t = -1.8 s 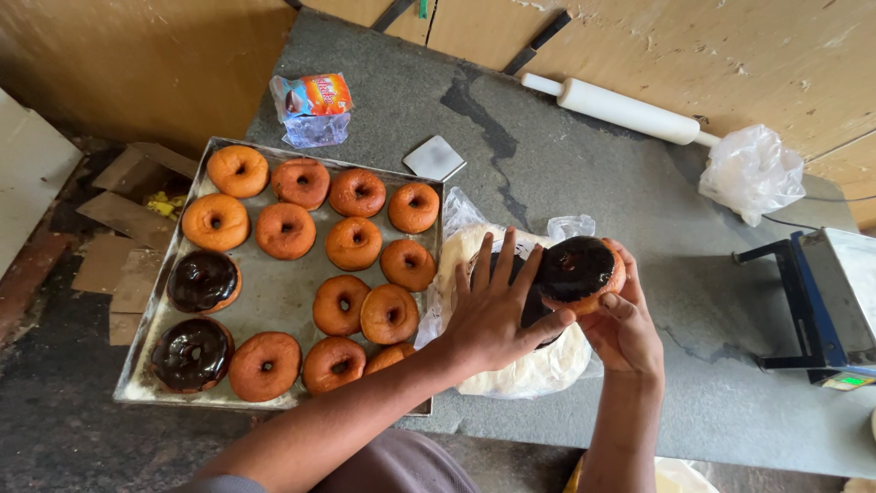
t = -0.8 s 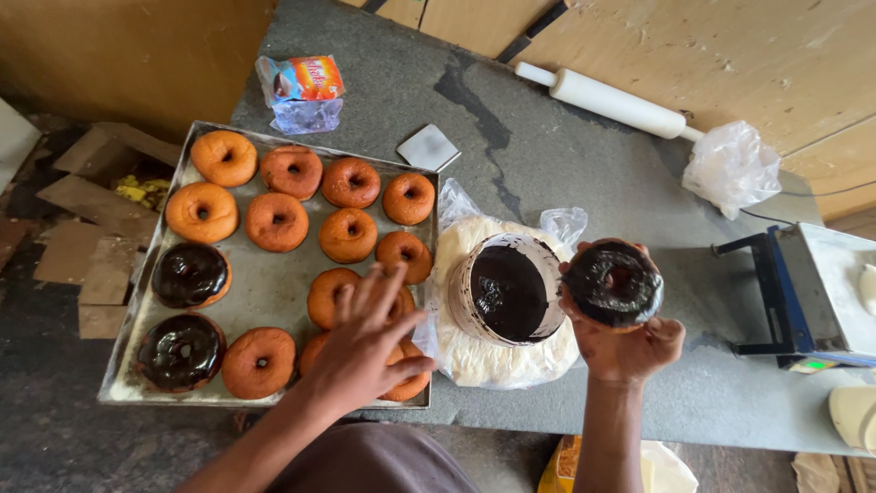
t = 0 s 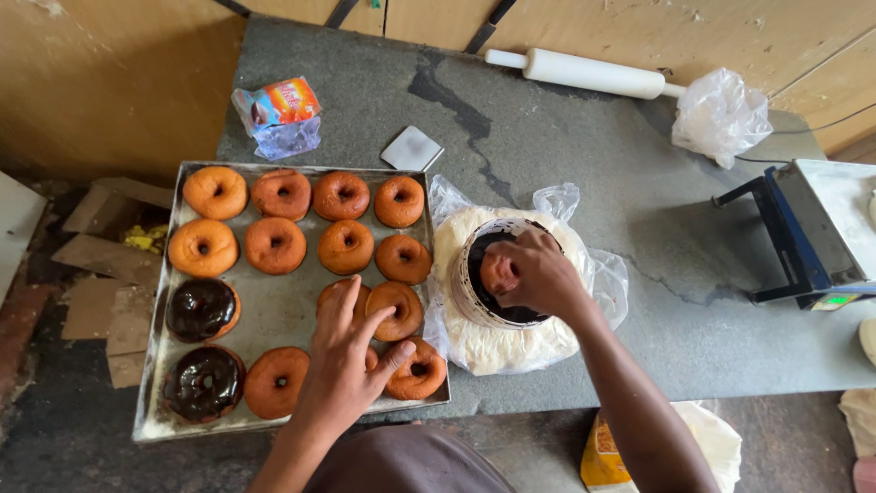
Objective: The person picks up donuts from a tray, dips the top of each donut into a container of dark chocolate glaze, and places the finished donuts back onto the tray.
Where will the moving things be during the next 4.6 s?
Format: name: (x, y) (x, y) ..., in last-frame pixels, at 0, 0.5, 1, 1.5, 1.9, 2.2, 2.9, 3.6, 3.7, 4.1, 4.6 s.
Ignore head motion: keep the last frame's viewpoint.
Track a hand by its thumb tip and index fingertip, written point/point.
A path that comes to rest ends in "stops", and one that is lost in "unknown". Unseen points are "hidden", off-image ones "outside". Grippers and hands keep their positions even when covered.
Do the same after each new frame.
chocolate-glazed ring donut: (501, 271) (545, 264) (563, 258) (566, 257) (573, 260) (573, 263) (547, 257) (543, 250) (542, 249) (548, 247) (566, 259)
left hand: (412, 349)/(389, 309) (434, 348)/(411, 293) (589, 315)/(549, 226) (560, 308)/(514, 238) (514, 340)/(490, 269) (488, 379)/(485, 310) (533, 334)/(507, 255) (528, 335)/(491, 255) (519, 329)/(480, 255) (489, 360)/(494, 284) (486, 310)/(459, 257)
right hand: (496, 304)/(489, 247) (559, 276)/(543, 232) (589, 260)/(564, 226) (603, 261)/(572, 227) (617, 258)/(580, 241) (611, 259)/(579, 242) (588, 251)/(552, 241) (587, 245)/(546, 232) (586, 244)/(544, 231) (592, 243)/(542, 242) (618, 253)/(566, 232)

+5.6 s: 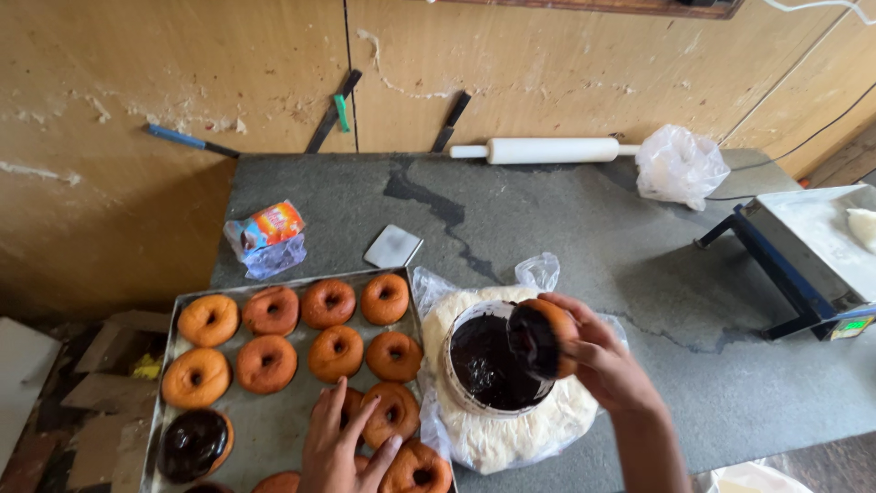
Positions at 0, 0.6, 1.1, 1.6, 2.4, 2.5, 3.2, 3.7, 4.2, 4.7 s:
chocolate-glazed ring donut: (542, 338) (504, 354) (527, 359) (545, 339) (557, 326) (558, 325) (553, 336) (556, 347) stops
left hand: (394, 438)/(375, 397) (406, 456)/(382, 415) (440, 438)/(411, 384) (581, 398)/(523, 311) (541, 394)/(491, 342) (522, 413)/(473, 358) (548, 425)/(532, 344) (493, 460)/(484, 378) (545, 425)/(542, 348) (510, 419)/(494, 353)
right hand: (557, 344)/(540, 295) (507, 392)/(495, 332) (533, 359)/(515, 326) (570, 334)/(537, 311) (595, 320)/(558, 303) (597, 319)/(558, 301) (584, 333)/(552, 304) (590, 339)/(557, 317) (593, 346)/(556, 325) (601, 344)/(559, 329)

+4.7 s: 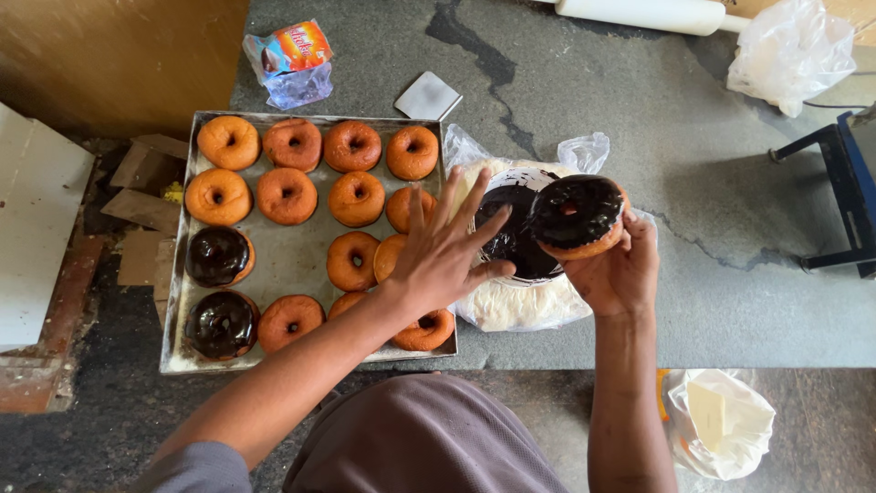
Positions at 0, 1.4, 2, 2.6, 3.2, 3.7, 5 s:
chocolate-glazed ring donut: (579, 215) (557, 216) (313, 246) (290, 257) stops
reddish-brown ring donut: (290, 325) (290, 325) (290, 325) (290, 325) (262, 332) (295, 337) (510, 224)
left hand: (513, 274)/(509, 210) (477, 323)/(494, 245) (238, 340)/(228, 322) (142, 377)/(142, 359) (205, 344)/(237, 340) (242, 313)/(299, 304) (331, 288)/(353, 285)
right hand: (629, 213)/(587, 192) (611, 215)/(561, 192) (324, 207)/(316, 223) (320, 258)/(324, 262) (262, 355)/(284, 320) (276, 386)/(274, 296) (500, 257)/(507, 198)

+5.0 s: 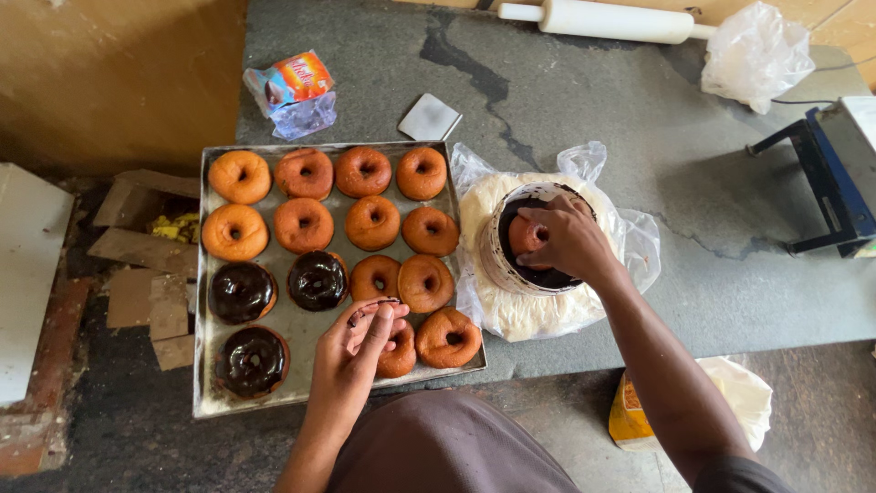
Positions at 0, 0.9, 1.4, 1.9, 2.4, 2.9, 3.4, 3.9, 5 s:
reddish-brown ring donut: (528, 234) (576, 220) (597, 208) (605, 205) (607, 206) (628, 194) (601, 220) (614, 205) (383, 332)
left hand: (383, 309)/(396, 304) (519, 293)/(492, 230) (627, 257)/(574, 181) (577, 274)/(528, 224) (516, 342)/(523, 271) (527, 304)/(500, 233) (588, 262)/(542, 189) (587, 295)/(556, 237) (239, 349)/(214, 343)
right hand: (521, 266)/(523, 209) (605, 216)/(572, 189) (628, 211)/(594, 180) (641, 205)/(612, 176) (653, 194)/(603, 192) (656, 194)/(624, 168) (635, 231)/(600, 185) (659, 215)/(615, 178) (411, 301)/(388, 312)

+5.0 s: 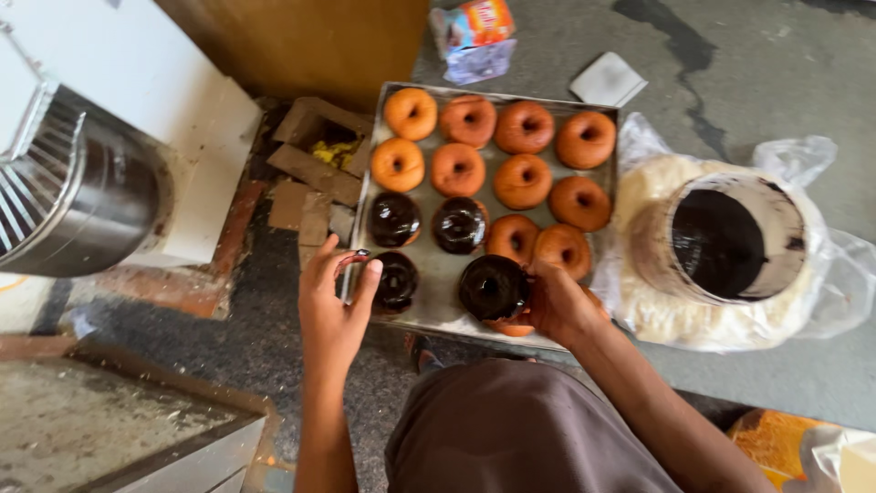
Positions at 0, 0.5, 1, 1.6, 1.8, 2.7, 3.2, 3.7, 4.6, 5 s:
reddish-brown ring donut: (494, 288) (444, 287) (429, 284) stops
brown ring donut: (512, 326) (512, 326) (512, 326) (508, 322) (512, 317) (803, 249) (798, 233) (712, 218) (774, 205) (837, 200)
left hand: (377, 268)/(357, 258) (299, 297)/(286, 289) (343, 258)/(330, 239) (487, 315)/(469, 284) (498, 306)/(477, 278) (763, 249)/(712, 204) (781, 280)/(715, 196) (599, 269)/(592, 239) (638, 257)/(603, 201) outside/(808, 159)
right hand: (530, 265)/(504, 270) (470, 268)/(473, 259) (496, 316)/(506, 276) (511, 320)/(519, 289) (507, 321)/(519, 284) (735, 304)/(763, 194) (721, 292)/(763, 196) (691, 254)/(707, 188) (809, 229)/(795, 172) (846, 228)/(826, 160)

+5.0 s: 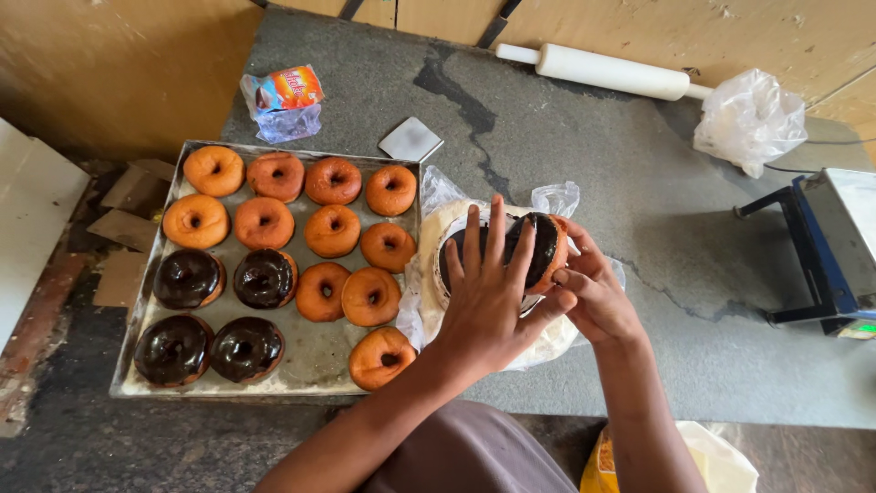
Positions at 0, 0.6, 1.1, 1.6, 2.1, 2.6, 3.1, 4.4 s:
brown ring donut: (539, 252) (560, 244) (559, 225) (539, 233) (559, 235) (562, 233) (561, 234) (550, 239)
left hand: (568, 302)/(525, 221) (526, 309)/(477, 256) (474, 376)/(481, 307) (554, 330)/(510, 245) (546, 319)/(492, 261) (576, 332)/(539, 252) (538, 322)/(494, 249) (485, 231)/(495, 245)
right hand: (560, 272)/(551, 220) (582, 258)/(568, 213) (597, 220)/(559, 215) (575, 228)/(530, 230) (600, 228)/(542, 225) (604, 222)/(539, 219) (606, 228)/(545, 215) (601, 250)/(559, 206)

